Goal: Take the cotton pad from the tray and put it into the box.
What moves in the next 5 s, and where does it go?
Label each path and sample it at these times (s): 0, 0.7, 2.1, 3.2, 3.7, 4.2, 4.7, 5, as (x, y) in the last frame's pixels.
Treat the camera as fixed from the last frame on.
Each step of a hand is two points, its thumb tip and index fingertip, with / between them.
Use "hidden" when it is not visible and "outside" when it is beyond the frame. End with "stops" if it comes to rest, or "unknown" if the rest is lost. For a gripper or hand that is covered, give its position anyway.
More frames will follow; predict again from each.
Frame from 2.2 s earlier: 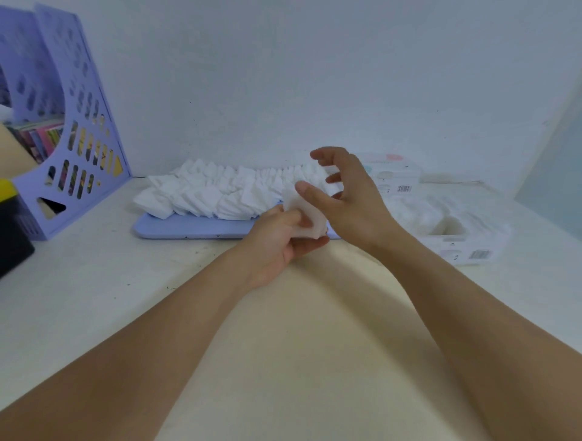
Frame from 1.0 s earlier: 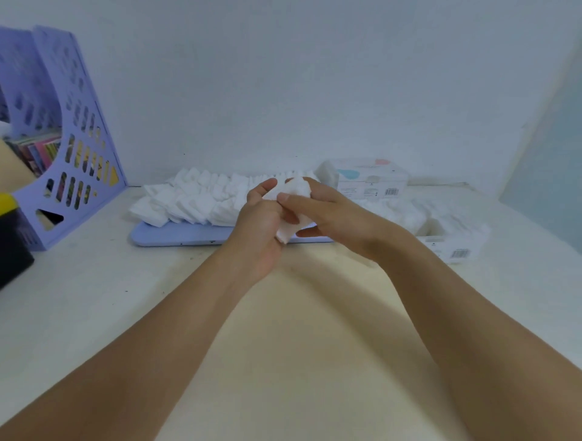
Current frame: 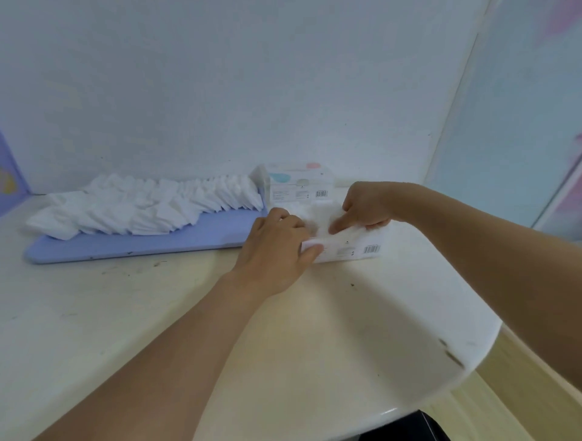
stack of white cotton pads: hidden hidden (146, 218) (151, 201) (189, 206) (213, 199) (201, 217) (208, 219)
left hand: (321, 243)/(307, 240) (313, 246)/(303, 233) (129, 234)/(118, 220) (134, 191)/(133, 194) (171, 205)/(193, 211) (169, 218)/(176, 222) (185, 229)/(198, 223) (182, 222)/(197, 221)
right hand: (329, 231)/(356, 224) (297, 215)/(319, 219) (144, 234)/(167, 199) (154, 197)/(161, 208) (194, 206)/(181, 208) (205, 199)/(203, 196) (197, 217)/(192, 211) (206, 223)/(198, 215)

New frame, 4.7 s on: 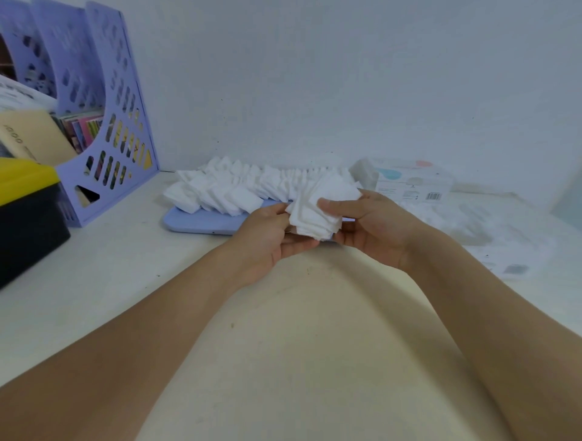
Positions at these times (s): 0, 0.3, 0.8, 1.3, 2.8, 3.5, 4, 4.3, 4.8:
stack of white cotton pads: (321, 206) (328, 209) (332, 206) (334, 202) (331, 197) (324, 193) (320, 194) (315, 204) (330, 200)
left hand: (302, 217)/(315, 212) (301, 209)/(314, 209) (306, 211)/(322, 208) (307, 207)/(323, 208) (296, 209)/(305, 208) (294, 205)/(303, 192) (291, 190)/(298, 184) (289, 195)/(296, 190) (308, 206)/(318, 203)
right hand: (320, 205)/(312, 199) (329, 212)/(317, 203) (332, 211)/(321, 201) (334, 205)/(320, 200) (340, 199)/(333, 187) (329, 196)/(323, 189) (324, 197)/(316, 189) (318, 204)/(309, 198) (334, 198)/(326, 187)

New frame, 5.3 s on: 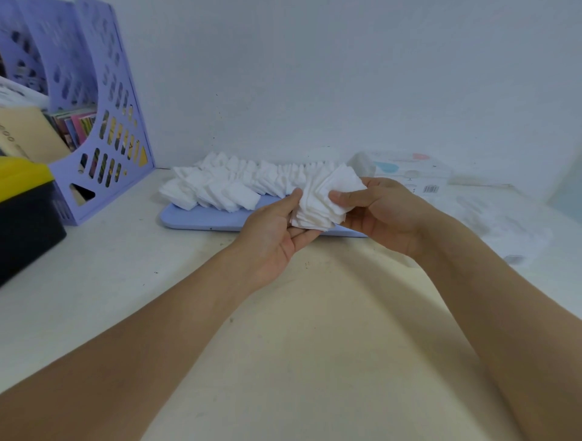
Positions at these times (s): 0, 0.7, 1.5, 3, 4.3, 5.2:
stack of white cotton pads: (325, 196) (325, 191) (333, 190) (321, 194) (347, 190) (455, 208)
left hand: (302, 194)/(317, 197) (303, 203)/(299, 184) (305, 214)/(319, 207) (307, 194)/(313, 200) (334, 182)/(341, 182) (431, 175)/(436, 168)
right hand: (330, 198)/(321, 190) (338, 188)/(328, 181) (338, 188)/(332, 176) (339, 185)/(331, 183) (342, 171)/(342, 177) (444, 190)/(445, 191)

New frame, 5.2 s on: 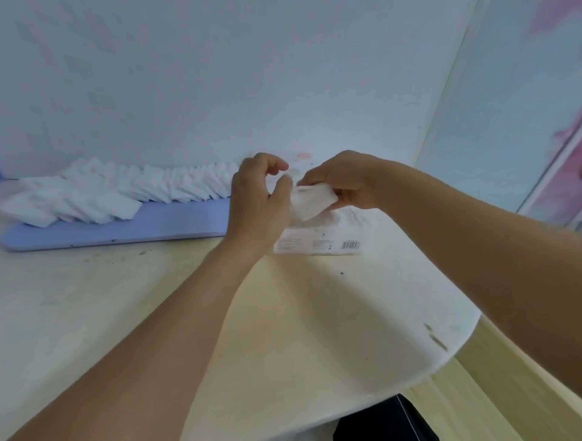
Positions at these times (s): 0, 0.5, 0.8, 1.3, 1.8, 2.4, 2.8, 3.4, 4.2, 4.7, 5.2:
stack of white cotton pads: (312, 201) (292, 221) (310, 219) hidden hidden hidden hidden hidden hidden hidden hidden
stack of white cotton pads: hidden hidden hidden hidden (86, 204) (86, 204) (77, 199) (168, 211) (178, 186) (221, 187) (229, 189)
small clump of white cotton pads: hidden hidden hidden hidden hidden hidden outside (114, 222) (105, 216) stops
left hand: (283, 175)/(286, 168) (298, 244)/(291, 226) (302, 237)/(298, 228) (303, 236)/(297, 235) (275, 200)/(276, 188) (50, 192)/outside (61, 204)/(39, 187) (155, 221)/(142, 206) (150, 169)/(143, 175) (220, 217)/(222, 191) (213, 216)/(227, 200)
right hand: (300, 187)/(305, 187) (297, 222)/(305, 210) (289, 221)/(311, 208) (303, 215)/(311, 225) (288, 174)/(277, 187) (77, 231)/(117, 197) (80, 220)/(110, 206) (169, 224)/(180, 201) (185, 180)/(182, 183) (211, 186)/(209, 184) (225, 177)/(221, 188)

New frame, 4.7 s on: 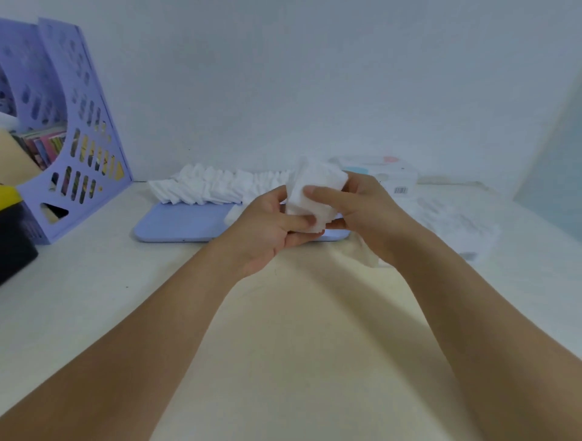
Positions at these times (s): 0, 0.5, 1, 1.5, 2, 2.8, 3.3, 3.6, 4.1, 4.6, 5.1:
stack of white cotton pads: (315, 193) (323, 195) (317, 199) (329, 181) (316, 202) (316, 211) (298, 210) (304, 222) (306, 206) (304, 217) (310, 212)
left hand: (316, 223)/(317, 196) (307, 221)/(320, 205) (293, 193)/(313, 199) (297, 195)/(313, 195) (302, 193)/(318, 192) (314, 224)/(318, 204) (290, 216)/(295, 202) (301, 223)/(316, 202) (291, 189)/(320, 191) (310, 181)/(326, 201) (320, 201)/(328, 209)
right hand: (310, 192)/(306, 189) (324, 183)/(317, 194) (319, 197)/(315, 190) (356, 159)/(354, 155) (318, 206)/(322, 183) (296, 202)/(298, 179) (283, 188)/(288, 188) (297, 175)/(285, 160) (276, 219)/(290, 176) (274, 254)/(288, 161) (286, 248)/(294, 170)

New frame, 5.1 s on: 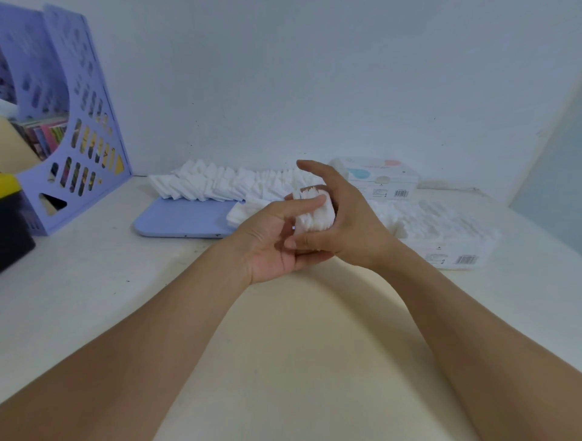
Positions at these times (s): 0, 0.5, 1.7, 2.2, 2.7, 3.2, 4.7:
stack of white cotton pads: (315, 210) (320, 202) (307, 219) (311, 218) (300, 201) (398, 179) hidden
left hand: (327, 199)/(332, 207) (304, 199)/(329, 210) (336, 218)/(341, 213) (328, 201)/(337, 206) (328, 216)/(298, 186) (396, 233)/(365, 159) (393, 249)/(384, 243)
right hand: (291, 245)/(301, 168) (294, 230)/(306, 183) (282, 247)/(286, 188) (280, 250)/(286, 188) (289, 209)/(305, 195) (387, 171)/(386, 173) (391, 225)/(400, 202)

